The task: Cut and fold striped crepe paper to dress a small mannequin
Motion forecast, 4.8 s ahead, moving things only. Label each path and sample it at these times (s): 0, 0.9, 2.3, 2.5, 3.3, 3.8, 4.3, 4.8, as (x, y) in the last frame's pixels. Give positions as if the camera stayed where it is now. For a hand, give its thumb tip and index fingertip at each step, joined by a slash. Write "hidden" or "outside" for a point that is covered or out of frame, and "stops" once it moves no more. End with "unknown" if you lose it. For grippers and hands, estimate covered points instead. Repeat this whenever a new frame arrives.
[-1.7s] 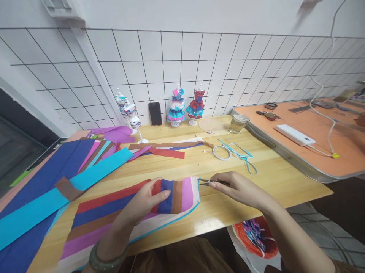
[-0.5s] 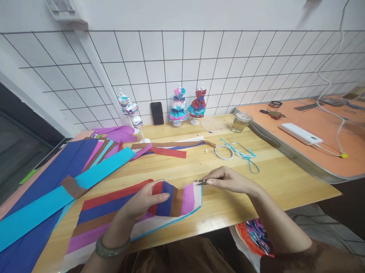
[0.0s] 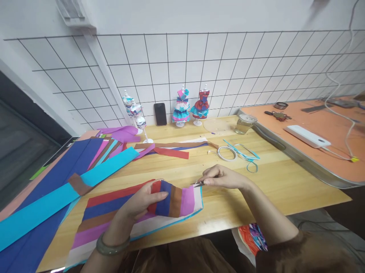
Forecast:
black and yellow thread snips: (202, 183) hidden (209, 179) (209, 178) (214, 173) (218, 195) (219, 194) (214, 192)
left hand: (169, 193)/(174, 181) (164, 184)/(169, 174) (185, 188)/(183, 188) (185, 186)/(184, 184) (195, 195)/(192, 198) (194, 193)/(192, 194) (195, 196)/(199, 195) (195, 197)/(200, 194)

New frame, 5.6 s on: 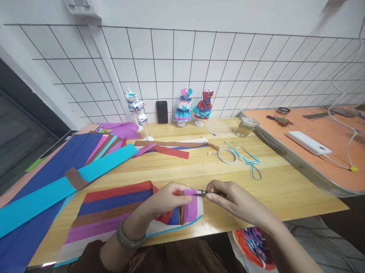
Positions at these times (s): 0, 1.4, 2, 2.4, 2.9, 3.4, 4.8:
black and yellow thread snips: (208, 193) (205, 195) (202, 194) (202, 194) (202, 195) (201, 196) (198, 194)
left hand: (194, 199)/(198, 198) (196, 201)/(200, 201) (197, 202)/(203, 193) (192, 200)/(193, 191) (193, 199)/(191, 197) stops
right hand: (208, 195)/(209, 198) (206, 195)/(208, 202) (204, 196)/(204, 203) (205, 194)/(207, 202) (204, 195)/(205, 202) (202, 197)/(203, 203) (199, 195)/(204, 204)

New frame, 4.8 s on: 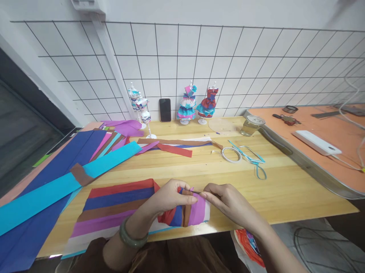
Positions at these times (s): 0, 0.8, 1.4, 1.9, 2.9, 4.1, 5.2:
black and yellow thread snips: (202, 193) (216, 186) (226, 181) (222, 188) (219, 194) (211, 194) (209, 193)
left hand: (199, 200)/(196, 197) (187, 197)/(187, 173) (186, 183)/(191, 179) (193, 191)/(196, 180) (193, 193)/(192, 189) (193, 196)/(197, 191) (195, 193)/(200, 194)
right hand: (203, 193)/(208, 203) (207, 191)/(207, 178) (223, 182)/(223, 182) (221, 188)/(212, 188) (213, 197)/(204, 195) (211, 196)/(205, 199) (208, 196)/(201, 196)

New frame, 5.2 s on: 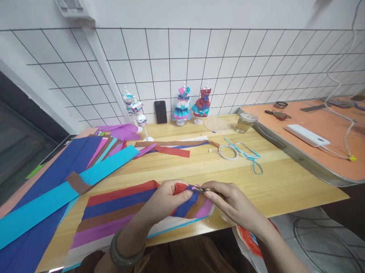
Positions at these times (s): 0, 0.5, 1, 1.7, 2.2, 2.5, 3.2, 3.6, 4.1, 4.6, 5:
striped crepe paper sheet: (139, 210) (139, 210) (138, 210) (136, 210) (134, 211) (134, 211) (136, 216) (135, 225) (132, 232) (125, 237) (118, 240)
black and yellow thread snips: (206, 190) (208, 192) (206, 191) (202, 189) (227, 170) (230, 171) (234, 176) stops
left hand: (194, 192)/(199, 193) (196, 193)/(200, 195) (195, 193)/(200, 194) (193, 192)/(201, 190) (186, 185)/(188, 193) (185, 182)/(188, 191) (194, 186)/(196, 195) (200, 205)/(201, 209) (198, 213)/(200, 213) (190, 227)/(190, 226) (174, 229)/(175, 228)
right hand: (207, 194)/(201, 195) (204, 195)/(197, 193) (203, 193)/(197, 194) (202, 192)/(197, 194) (223, 171)/(225, 173) (225, 173)/(226, 166) (212, 187)/(210, 188) (208, 194)/(204, 199) (246, 207)/(241, 208) (235, 212)/(234, 213) (217, 186)/(216, 189)

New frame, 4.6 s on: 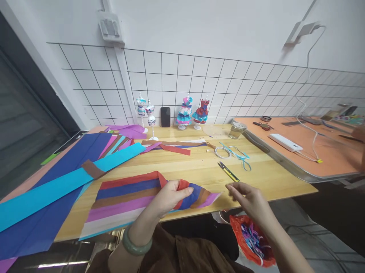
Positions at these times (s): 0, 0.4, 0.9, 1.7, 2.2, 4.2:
striped crepe paper sheet: (146, 197) (140, 198) (136, 198) (136, 197) (147, 198) (181, 184)
left hand: (196, 189)/(194, 193) (184, 188)/(183, 192) (178, 193)/(181, 192) (171, 187)/(171, 184) (186, 183)/(188, 183) (149, 191)/(143, 176)
right hand: (228, 187)/(227, 191) (214, 174)/(213, 178) (217, 174)/(220, 184) (218, 175)/(222, 184) (219, 171)/(220, 181) (218, 162)/(218, 162)

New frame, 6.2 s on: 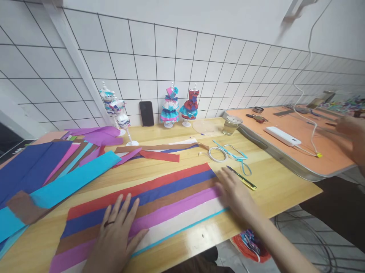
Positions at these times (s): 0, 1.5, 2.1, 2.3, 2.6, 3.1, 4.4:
left hand: (144, 229)/(138, 201) (178, 250)/(173, 208) (130, 227)/(125, 201) (103, 233)/(97, 207) (88, 252)/(87, 226) (89, 270)/(86, 233) (59, 245)/(60, 229)

